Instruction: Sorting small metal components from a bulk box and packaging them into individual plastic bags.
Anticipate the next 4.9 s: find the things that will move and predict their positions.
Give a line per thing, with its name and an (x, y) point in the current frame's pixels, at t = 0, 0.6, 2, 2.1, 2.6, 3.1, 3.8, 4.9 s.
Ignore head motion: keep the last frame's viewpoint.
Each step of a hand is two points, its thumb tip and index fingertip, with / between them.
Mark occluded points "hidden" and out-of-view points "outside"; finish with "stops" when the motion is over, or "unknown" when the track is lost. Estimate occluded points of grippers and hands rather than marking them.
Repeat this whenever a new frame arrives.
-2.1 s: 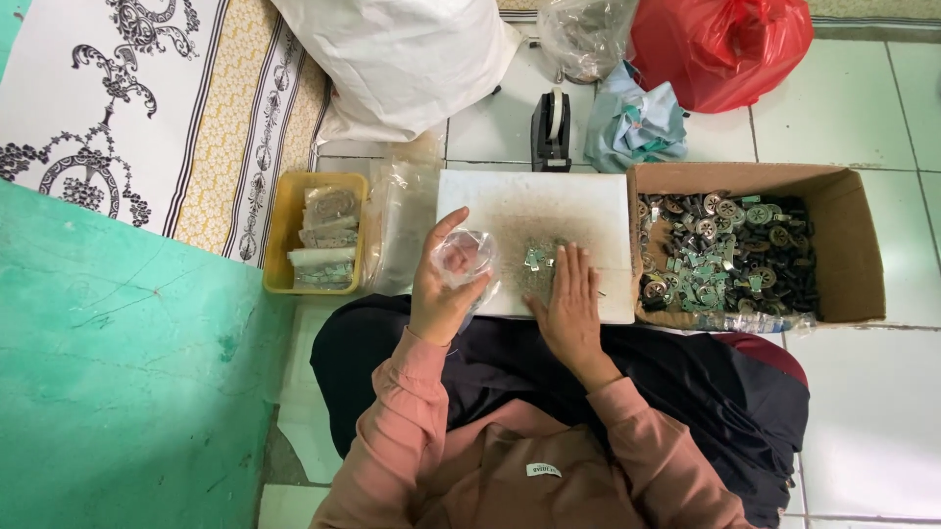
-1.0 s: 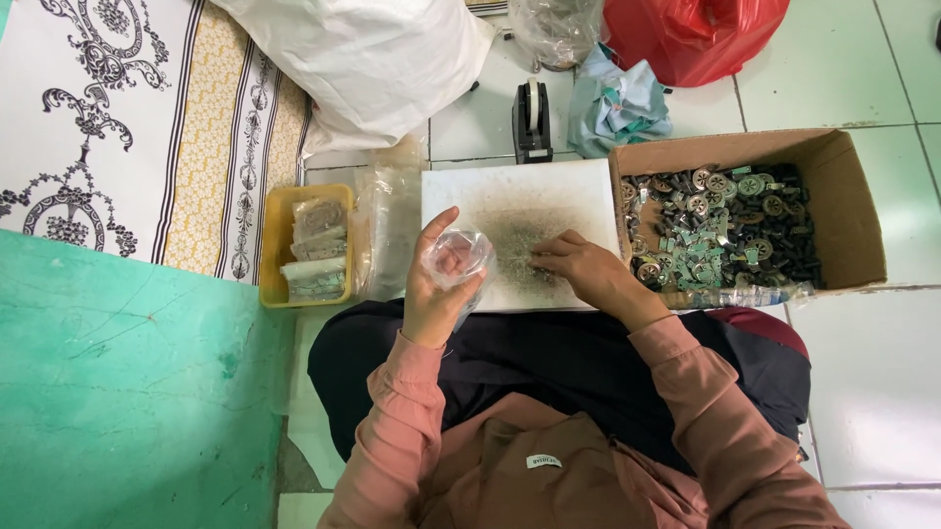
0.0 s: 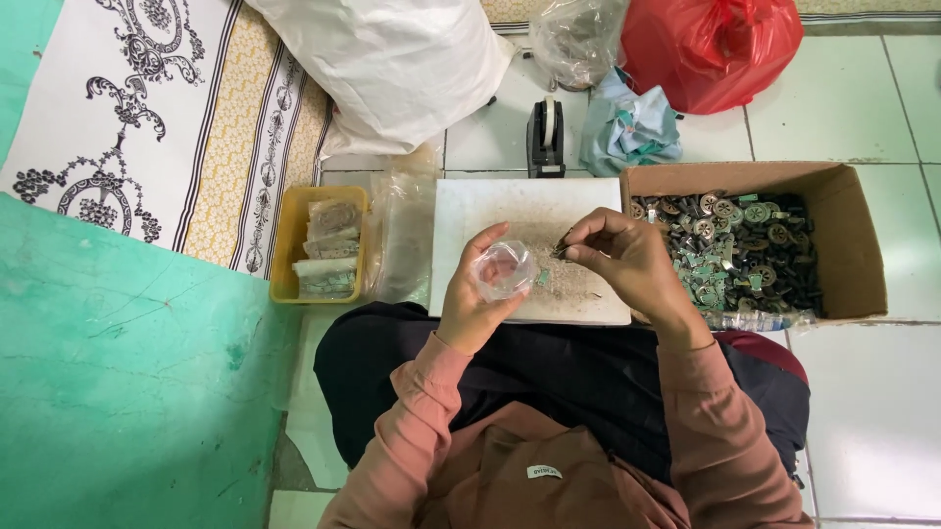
clear plastic bag: (503, 272) (498, 284) (462, 271) (467, 272) (471, 286) (542, 266) (567, 263) (561, 263)
bunch of small metal clips: (560, 251) (489, 275) hidden hidden hidden (503, 315) (542, 288) (547, 285)
single small metal clip: (543, 278) hidden (538, 267) (521, 250) hidden hidden hidden hidden
left hand: (525, 289)/(499, 223) (527, 291)/(506, 228) (489, 284)/(457, 234) (494, 289)/(462, 232) (505, 309)/(471, 244) (500, 289)/(488, 269) (547, 331)/(552, 282) (548, 339)/(556, 287)
right hand: (561, 256)/(565, 243) (507, 262)/(505, 261) (540, 274)/(540, 267) (523, 256)/(524, 244) (477, 280)/(492, 274) (581, 212)/(597, 200) (651, 198)/(650, 193) (576, 243)/(584, 225)

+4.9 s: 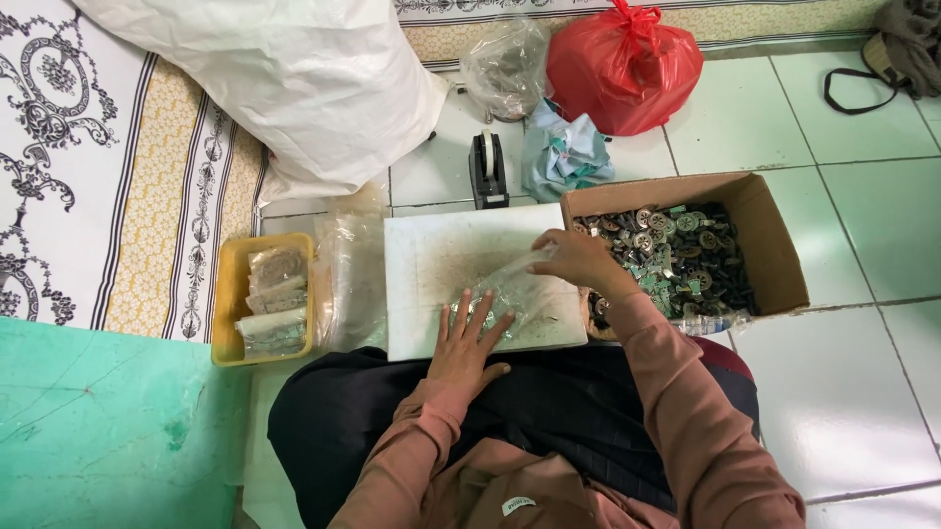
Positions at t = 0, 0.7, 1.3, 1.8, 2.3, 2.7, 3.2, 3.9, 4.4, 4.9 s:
bunch of small metal clips: (504, 313) (509, 314) (507, 331) (524, 329) (523, 333) (523, 328) (509, 322) (510, 327) (510, 321) (514, 317)
left hand: (511, 367)/(513, 314) (519, 361)/(510, 310) (485, 321)/(483, 292) (534, 346)/(528, 302) (525, 317)/(525, 292) (524, 300)/(525, 272) (467, 254)/(470, 236) (500, 293)/(494, 251) (490, 277)/(484, 251) (478, 285)/(488, 283)
right hand: (527, 268)/(533, 250) (545, 222)/(563, 212) (520, 201)/(524, 168) (510, 314)/(497, 268) (526, 236)/(540, 220) (512, 227)/(531, 207) (514, 297)/(504, 284) (531, 283)/(537, 263) (525, 273)/(524, 260) (540, 278)/(529, 273)

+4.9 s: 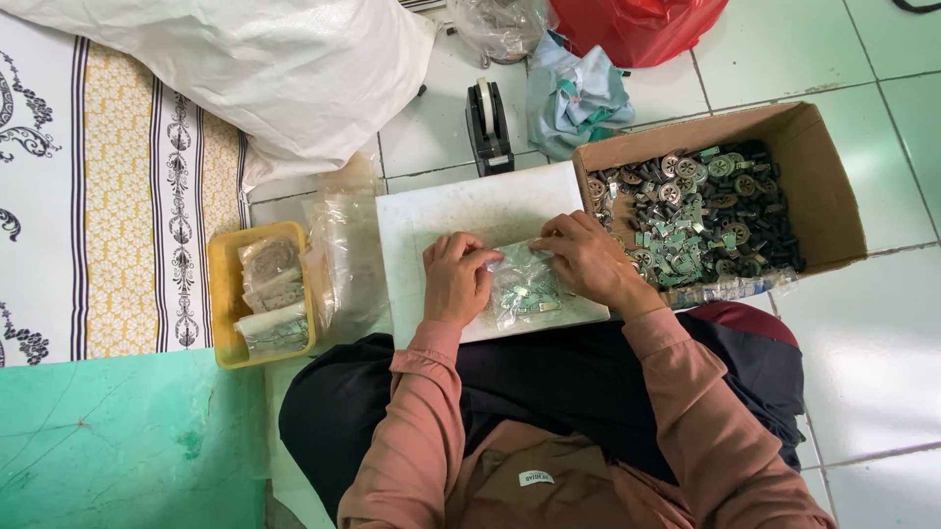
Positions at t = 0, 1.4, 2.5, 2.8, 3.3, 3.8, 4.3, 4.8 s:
strip of clear tape: hidden hidden (504, 161) (510, 163) (539, 220) (530, 283) stops
left hand: (484, 266)/(495, 263) (521, 303)/(522, 281) (510, 287)/(517, 285) (523, 297)/(521, 288) (518, 301)/(520, 282) (517, 303)/(520, 283) (516, 302)/(521, 284) (514, 302)/(533, 279)
right hand: (553, 253)/(540, 249) (561, 217)/(544, 207) (504, 166)/(524, 144) (521, 178)/(537, 150) (538, 220)/(536, 216) (538, 282)/(534, 280) (533, 281)/(534, 277) (542, 282)/(533, 275)

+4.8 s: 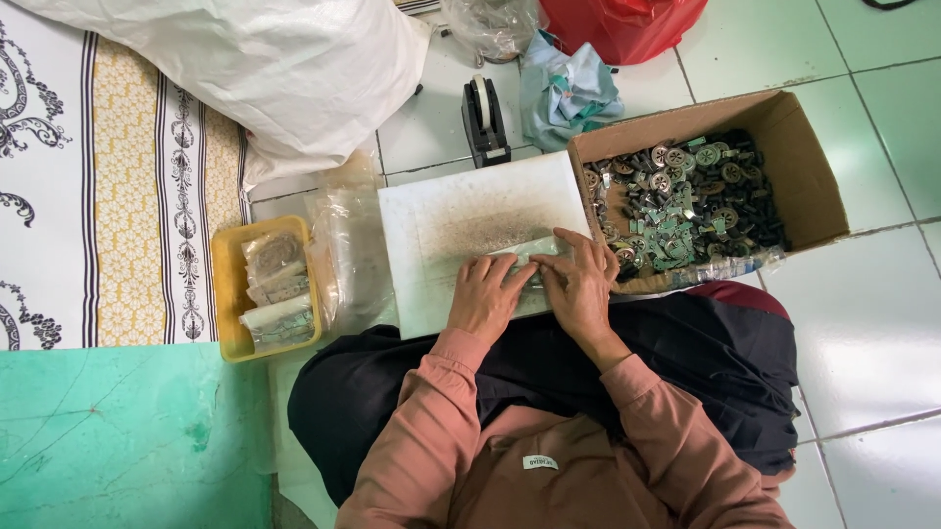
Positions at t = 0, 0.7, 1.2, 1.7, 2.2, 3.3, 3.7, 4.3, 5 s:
strip of clear tape: (532, 262) (541, 258) (530, 261) (515, 264) (518, 265) (515, 271) (514, 272) (510, 262) (520, 270)
left hand: (516, 286)/(535, 263) (515, 293)/(528, 272) (517, 260)/(524, 253) (513, 262)/(512, 265) (514, 262)/(514, 262) (514, 267)/(508, 264) (514, 264)/(504, 268) (500, 258)/(501, 258) (522, 268)/(518, 263)
right hand: (543, 266)/(534, 259) (555, 255)/(542, 247) (562, 259)/(540, 251) (530, 273)/(517, 260) (540, 268)/(519, 266) (525, 279)/(512, 268) (525, 281)/(513, 267) (560, 264)/(534, 256) (535, 272)/(523, 275)

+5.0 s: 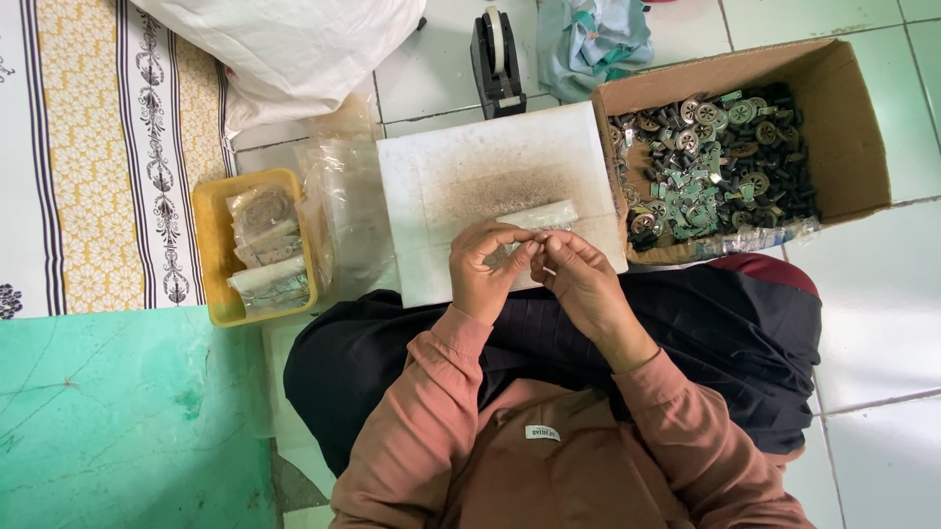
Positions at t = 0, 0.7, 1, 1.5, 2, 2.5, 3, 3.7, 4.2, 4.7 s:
strip of clear tape: (537, 238) (524, 240) (523, 238) (517, 227) (514, 231) (510, 238) (514, 240) (522, 235) (522, 262) (528, 305)
left hand: (541, 236)/(536, 230) (523, 237)/(526, 238) (520, 236)/(524, 240) (523, 232)/(517, 222) (520, 235)/(513, 229) (509, 241)/(513, 236) (510, 243)/(517, 243) (527, 236)/(525, 233) (519, 258)/(521, 260) (531, 300)/(527, 304)
right hand: (553, 240)/(539, 242) (536, 245)/(524, 236) (536, 242)/(522, 230) (518, 267)/(522, 213) (510, 279)/(516, 227) (516, 279)/(513, 239) (546, 264)/(525, 233) (526, 269)/(524, 228) (556, 273)/(526, 254) (598, 261)/(599, 213)

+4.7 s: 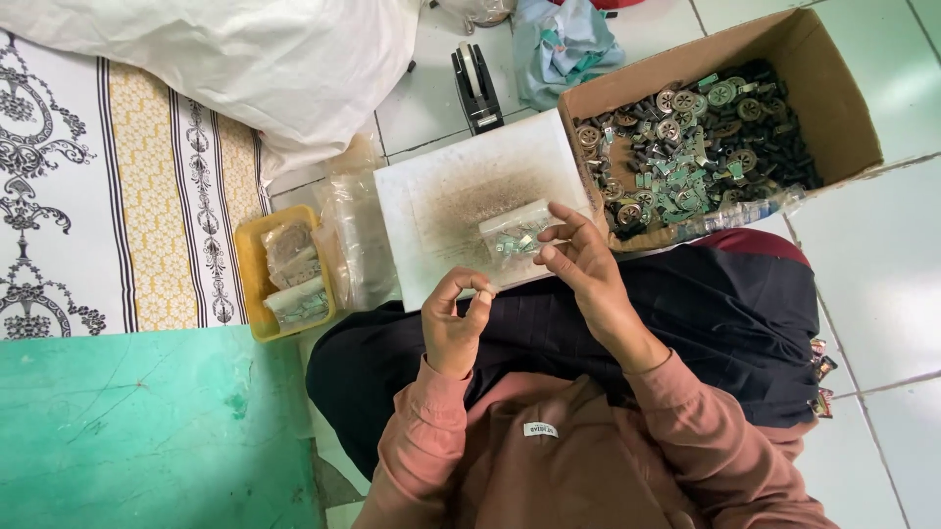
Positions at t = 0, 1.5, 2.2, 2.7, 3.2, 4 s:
strip of clear tape: (488, 292) (519, 290) (546, 270) (528, 206) (523, 238) hidden
left hand: (487, 287)/(491, 293) (511, 295)/(515, 298) (511, 269)/(499, 238) (526, 268)/(518, 230) (523, 264)/(517, 232) (526, 269)/(525, 239)
right hand: (546, 247)/(550, 205) (526, 286)/(525, 284) (549, 268)/(547, 272) (532, 199)/(529, 195) (526, 237)/(528, 235) (541, 217)/(539, 191)

